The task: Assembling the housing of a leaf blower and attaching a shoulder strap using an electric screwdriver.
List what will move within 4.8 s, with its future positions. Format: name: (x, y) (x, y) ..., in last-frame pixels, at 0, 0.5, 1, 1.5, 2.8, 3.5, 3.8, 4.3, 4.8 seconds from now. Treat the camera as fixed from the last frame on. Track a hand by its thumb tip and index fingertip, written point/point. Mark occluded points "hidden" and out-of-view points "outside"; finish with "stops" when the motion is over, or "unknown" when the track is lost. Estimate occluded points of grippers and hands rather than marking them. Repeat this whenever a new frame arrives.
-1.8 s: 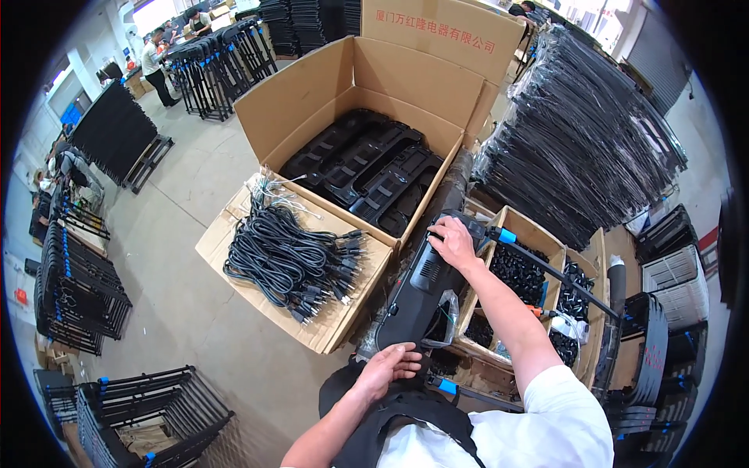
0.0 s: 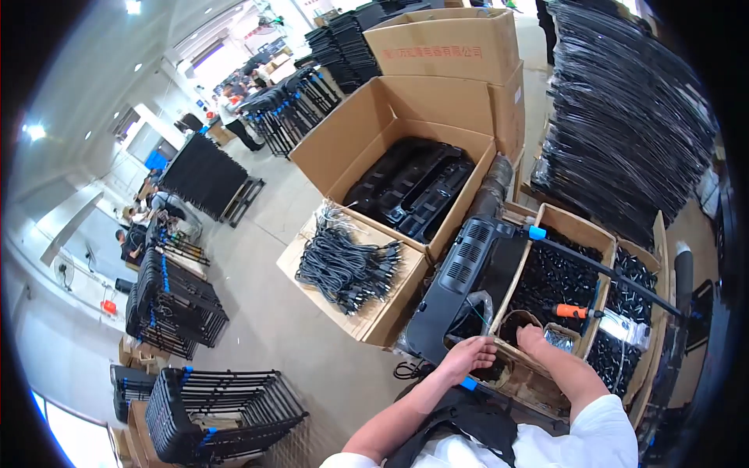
orange electric screwdriver: (572, 311) (572, 311) (572, 311) (572, 311) (561, 287) (491, 267) (484, 261) (483, 233) (474, 221)
handful of small black screws: hidden hidden (515, 332) (509, 326) (478, 337) (467, 291) (465, 286) (474, 295) (470, 311)
left hand: (482, 340)/(491, 342) (500, 320)/(508, 324) (509, 314)/(518, 319) (503, 312)/(511, 314) (479, 316)/(487, 320) (464, 274)/(473, 275) (461, 269)/(470, 269) (470, 279)/(481, 282) (475, 294)/(481, 296)
right hand: (520, 336)/(521, 333) (522, 338)/(522, 334) (526, 327)/(523, 324) (533, 327)/(532, 319) (548, 289)/(556, 280) (485, 277)/(500, 258) (479, 270)/(495, 250) (476, 239)/(491, 223) (469, 228)/(481, 213)

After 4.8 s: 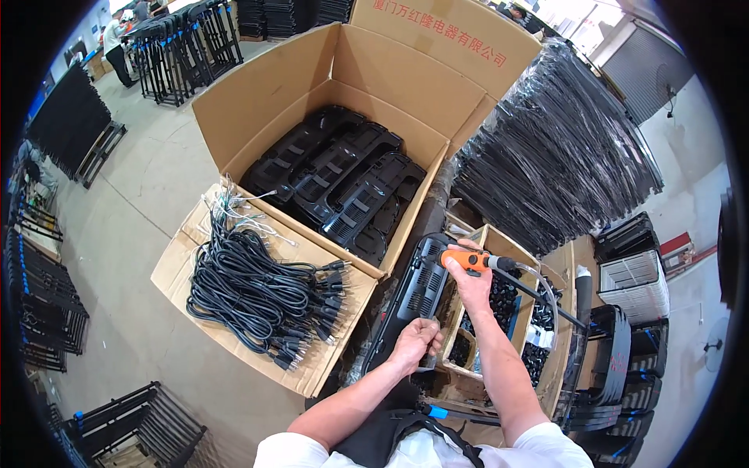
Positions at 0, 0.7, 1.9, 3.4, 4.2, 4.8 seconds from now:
orange electric screwdriver: (466, 260) (455, 238) (478, 296) (471, 307) (460, 351) (432, 346)
handful of small black screws: (429, 343) (424, 333) (417, 307) (406, 347) (402, 358) (405, 381)
left hand: (436, 325)/(441, 327) (423, 312)/(434, 316) (409, 287)/(423, 288) (400, 328)/(412, 329) (394, 340)/(407, 338) (404, 363)/(414, 366)
right hand: (449, 261)/(461, 244) (436, 247)/(443, 232) (460, 300)/(469, 276) (450, 312)/(459, 286) (441, 357)/(446, 329) (414, 351)/(419, 324)

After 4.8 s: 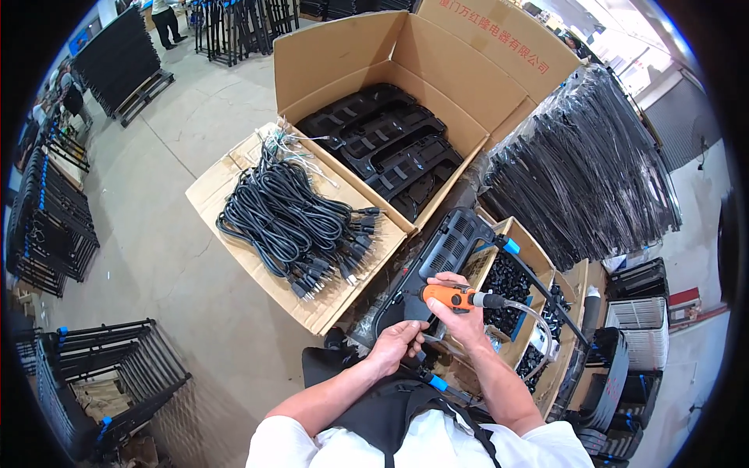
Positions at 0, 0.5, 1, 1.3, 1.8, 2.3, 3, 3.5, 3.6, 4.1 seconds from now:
black vented housing with metal frame: (438, 266) (438, 266) (438, 266) (438, 266) (438, 266) (438, 266) (438, 266) (438, 266) (438, 266) (423, 272)
orange electric screwdriver: (451, 297) (439, 293) (467, 327) (468, 329) (445, 322) (429, 316) (516, 359) (515, 437) (507, 448) (467, 421)
handful of small black screws: (412, 343) (407, 346) (401, 332) (401, 333) (398, 327) (409, 342) (429, 337) hidden hidden hidden
left hand: (415, 323)/(424, 330) (411, 328)/(421, 330) (397, 311)/(406, 315) (398, 312)/(409, 314) (394, 309)/(403, 306) (410, 321)/(420, 322) (430, 321)/(443, 326) (487, 312)/(484, 315) (487, 317)/(481, 316) (447, 386)/(429, 378)
right hand: (431, 302)/(440, 277) (421, 302)/(425, 282) (448, 333)/(458, 304) (448, 336)/(458, 309) (425, 326)/(436, 300) (411, 321)/(414, 303) (500, 362)/(514, 342) (504, 437)/(510, 428) (496, 446)/(501, 438) (465, 415)/(461, 412)

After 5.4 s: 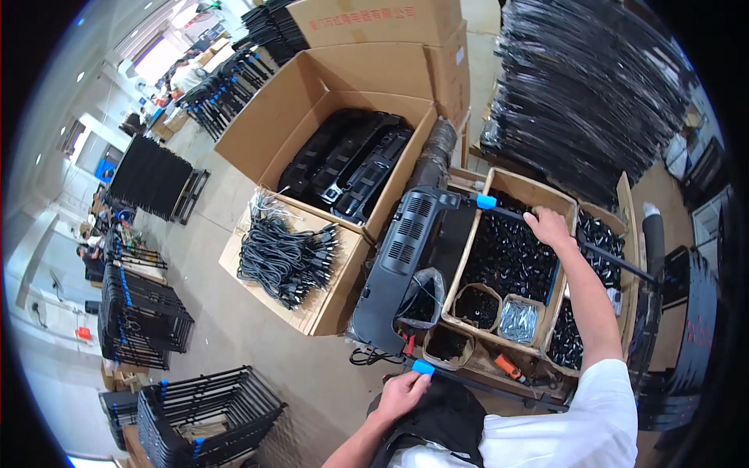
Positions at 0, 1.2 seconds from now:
black vented housing with metal frame: (394, 264) (143, 261)
left hand: (430, 382)/(427, 380) (218, 337)/(226, 332)
right hand: (528, 217)/(535, 212) (208, 343)/(296, 277)

